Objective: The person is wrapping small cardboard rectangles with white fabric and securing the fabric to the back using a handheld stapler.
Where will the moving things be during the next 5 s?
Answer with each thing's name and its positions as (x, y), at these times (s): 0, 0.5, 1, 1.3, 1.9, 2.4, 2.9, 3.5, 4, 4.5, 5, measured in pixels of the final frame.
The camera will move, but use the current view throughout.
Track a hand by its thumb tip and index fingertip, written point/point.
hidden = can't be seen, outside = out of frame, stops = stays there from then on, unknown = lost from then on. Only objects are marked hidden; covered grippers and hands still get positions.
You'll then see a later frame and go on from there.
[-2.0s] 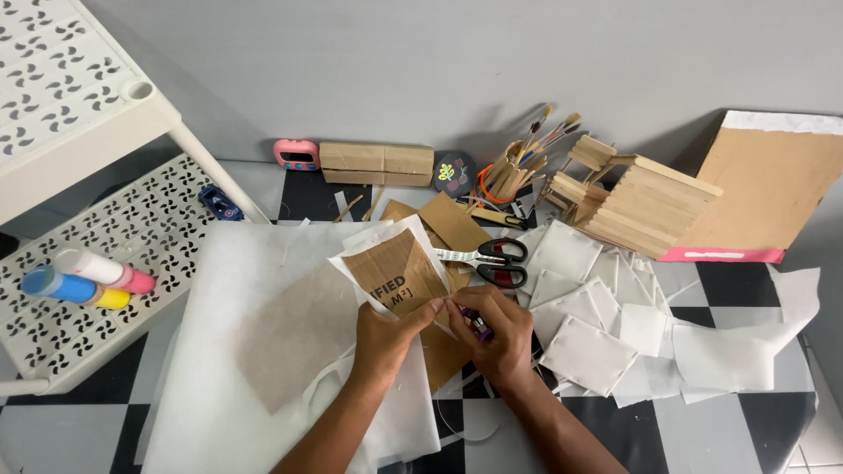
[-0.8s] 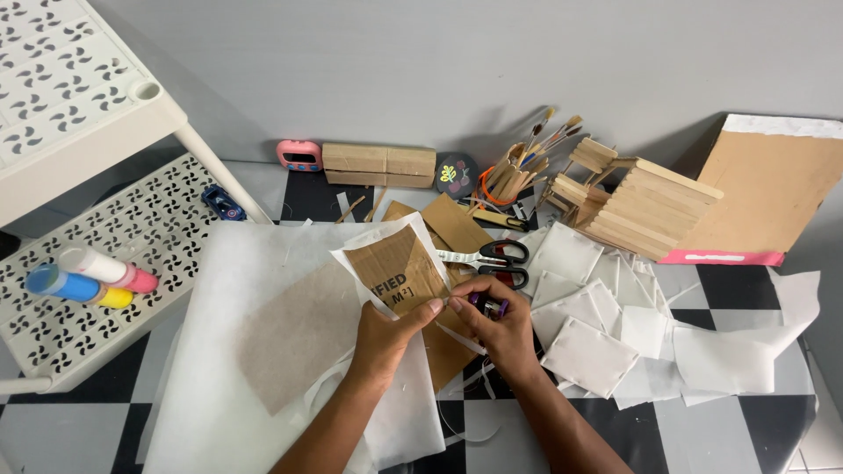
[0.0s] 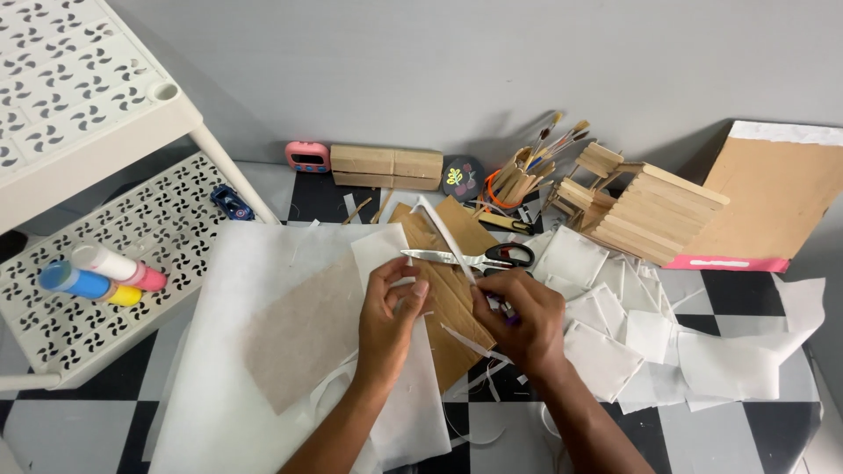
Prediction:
cardboard rectangle wrapped in white fabric: (441, 237) (424, 257) (415, 276) (419, 277) (428, 271) (427, 268) (432, 300) (454, 344) (451, 361) stops
small purple stapler: (504, 309) hidden hidden hidden hidden hidden hidden (522, 317) (502, 309) stops
left hand: (425, 282)/(404, 261) (442, 300)/(446, 295) (449, 309)/(445, 300) (452, 309)/(451, 304) (451, 302)/(443, 292) (447, 300)/(442, 293) (463, 300)/(466, 293) (461, 316)/(460, 303) (457, 319)/(457, 316) (457, 328)/(461, 317) (455, 325)/(459, 319)
right hand: (469, 286)/(472, 282) (463, 305)/(466, 302) (458, 306)/(454, 298) (462, 308)/(457, 304) (470, 311)/(462, 303) (463, 304)/(455, 305) (467, 310)/(467, 301) (479, 315)/(479, 306) (468, 314)/(465, 310) (465, 324)/(465, 316) (472, 318)/(472, 310)

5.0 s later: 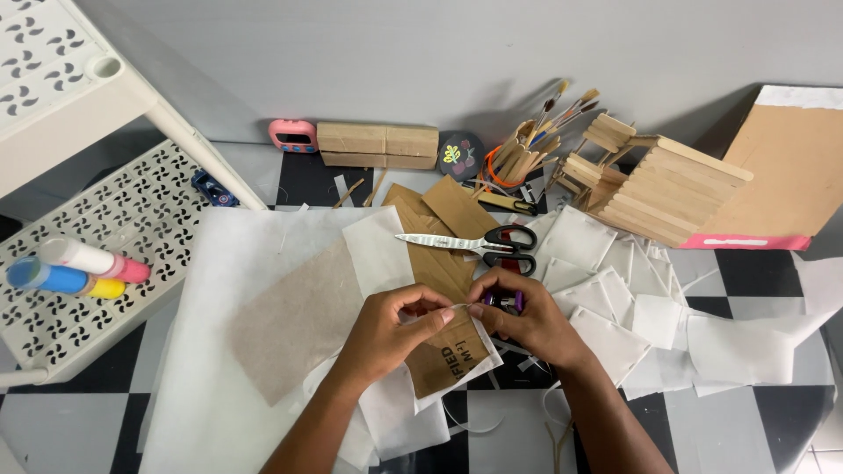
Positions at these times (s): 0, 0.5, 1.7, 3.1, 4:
cardboard rectangle wrapped in white fabric: (445, 355) (444, 361) (463, 279) (449, 239) (418, 221)
small purple stapler: (503, 302) (512, 312) (546, 344) hidden (456, 294)
left hand: (451, 317)/(456, 310) (457, 321)/(465, 310) (438, 302)/(447, 301) (443, 302)/(440, 312) (427, 279)/(425, 283)
right hand: (470, 309)/(469, 300) (472, 318)/(469, 308) (496, 311)/(500, 305) (463, 312)/(466, 317) (443, 312)/(443, 273)

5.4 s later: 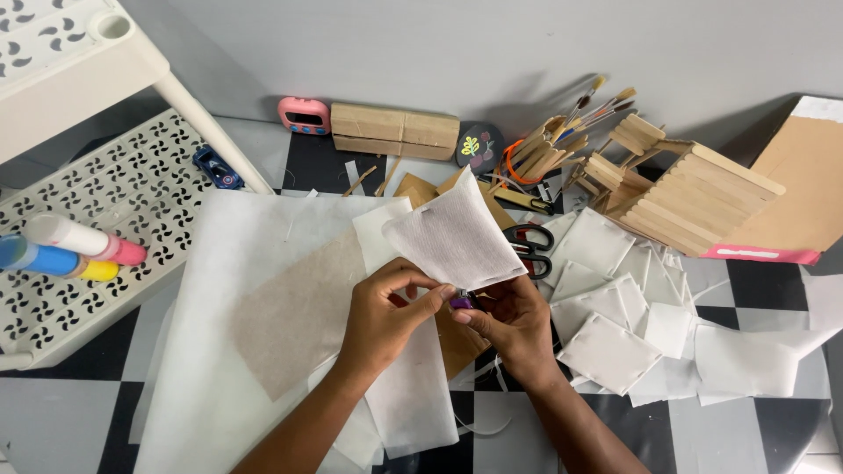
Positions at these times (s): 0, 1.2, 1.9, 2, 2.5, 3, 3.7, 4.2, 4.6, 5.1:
cardboard rectangle wrapped in white fabric: (456, 236) (465, 238) (469, 251) (458, 241) (444, 229) (440, 262) (444, 297) (450, 298) (452, 297) (427, 305)
small purple stapler: (461, 300) (471, 315) (463, 308) (466, 308) (532, 314) (529, 307) (521, 293) (515, 293) (513, 292) (503, 308)
left hand: (452, 291)/(445, 289) (452, 301)/(446, 295) (450, 292)/(439, 298) (447, 290)/(436, 293) (439, 280)/(429, 285) (437, 285)/(380, 220) (451, 292)/(444, 263) (459, 298)/(451, 275) (459, 297)/(454, 281) (465, 308)/(429, 255)
right hand: (453, 315)/(477, 272) (466, 320)/(471, 273) (460, 315)/(468, 276) (463, 313)/(468, 272) (483, 301)/(508, 272) (491, 298)/(493, 297) (493, 297)/(493, 290) (483, 295)/(485, 290) (483, 296)/(485, 294) (460, 309)/(464, 299)

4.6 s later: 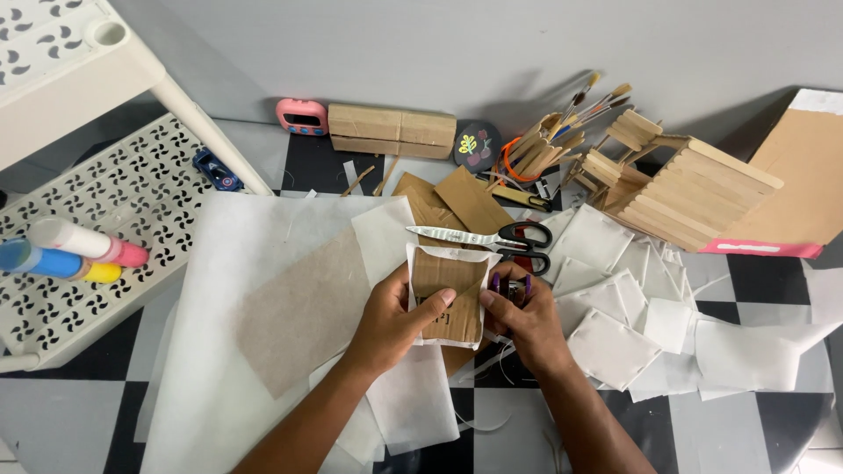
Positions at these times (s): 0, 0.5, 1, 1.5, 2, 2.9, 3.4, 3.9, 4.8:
cardboard rectangle wrapped in white fabric: (449, 295) (424, 303) (432, 300) (448, 317) (483, 355) (485, 290) (489, 259) (455, 317) (443, 322)
small purple stapler: (510, 288) (499, 305) (502, 303) (528, 298) (520, 305) (484, 346) (504, 347) (528, 334) (491, 329)
left hand: (455, 294)/(450, 279) (460, 305)/(425, 254) (436, 283)/(417, 246) (464, 314)/(455, 291) (440, 299)/(470, 316) (451, 288)/(455, 289) (463, 318)/(479, 298) (477, 322)/(475, 313) (452, 319)/(452, 313)
right hand: (480, 293)/(482, 291) (457, 307)/(461, 297) (468, 299)/(474, 285) (485, 288)/(492, 283) (487, 305)/(488, 302) (467, 314)/(459, 289) (481, 313)/(491, 299) (482, 325)/(484, 318) (465, 361)/(476, 307)

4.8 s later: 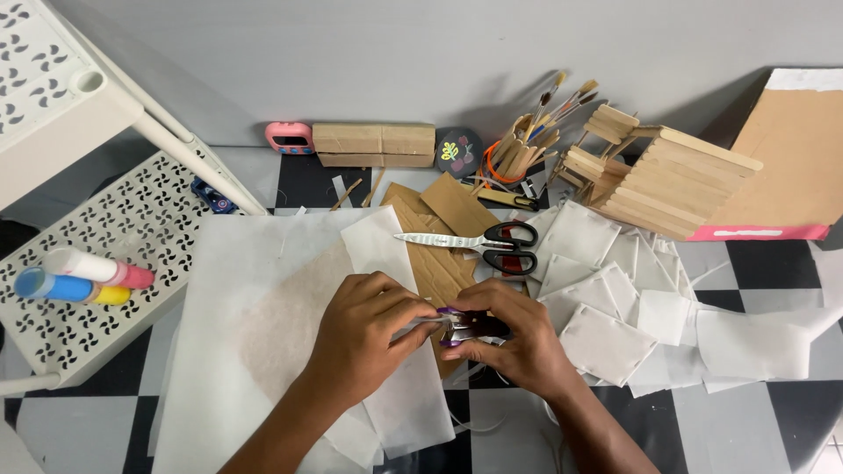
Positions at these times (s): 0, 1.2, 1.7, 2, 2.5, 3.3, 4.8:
cardboard rectangle wrapped in white fabric: (424, 323) (427, 323) (428, 316) (397, 235) (389, 226) (379, 231) (405, 263)
small purple stapler: (469, 327) (469, 330) (470, 323) (465, 266) (444, 255) (441, 264) (471, 263)
left hand: (434, 319)/(431, 313) (435, 321)/(434, 318) (437, 313)/(436, 310) (369, 237)/(321, 190) (399, 250)/(393, 245) (394, 254)/(389, 252) (409, 278)/(391, 297)
right hand: (445, 359)/(453, 306) (447, 355)/(454, 316) (445, 346)/(454, 315) (455, 261)/(456, 250) (442, 254)/(441, 250) (430, 264)/(429, 258) (432, 265)/(443, 258)

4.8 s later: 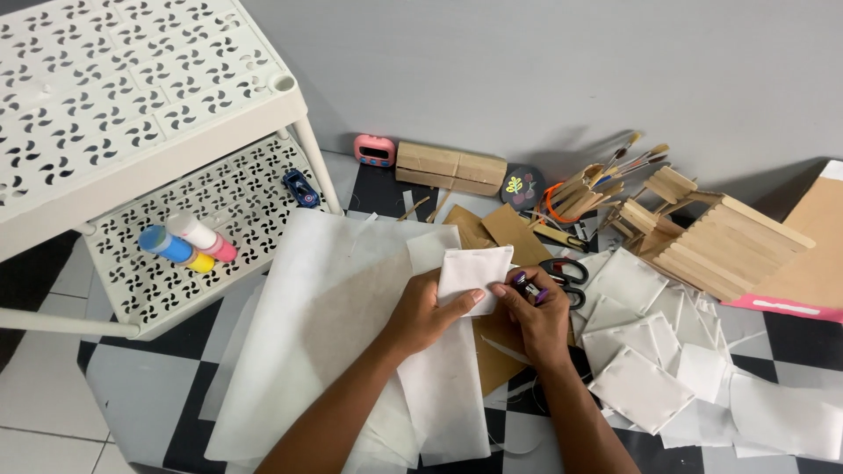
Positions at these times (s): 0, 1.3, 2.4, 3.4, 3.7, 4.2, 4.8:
cardboard rectangle wrapped in white fabric: (474, 278) (462, 297) (459, 294) (453, 290) (454, 291) (456, 293) (465, 296)
small purple stapler: (529, 288) (518, 301) (528, 299) (514, 308) stops
left hand: (486, 290)/(463, 305) (495, 300)/(484, 296) (486, 298)/(482, 289) (481, 295)/(472, 286) (480, 297)/(474, 285) (484, 297)/(479, 286) (496, 302)/(488, 301)
right hand: (493, 284)/(503, 280) (490, 294)/(493, 296) (497, 297)/(501, 295) (477, 304)/(491, 292) (477, 300)/(484, 295) (482, 304)/(489, 298) (492, 326)/(504, 289)

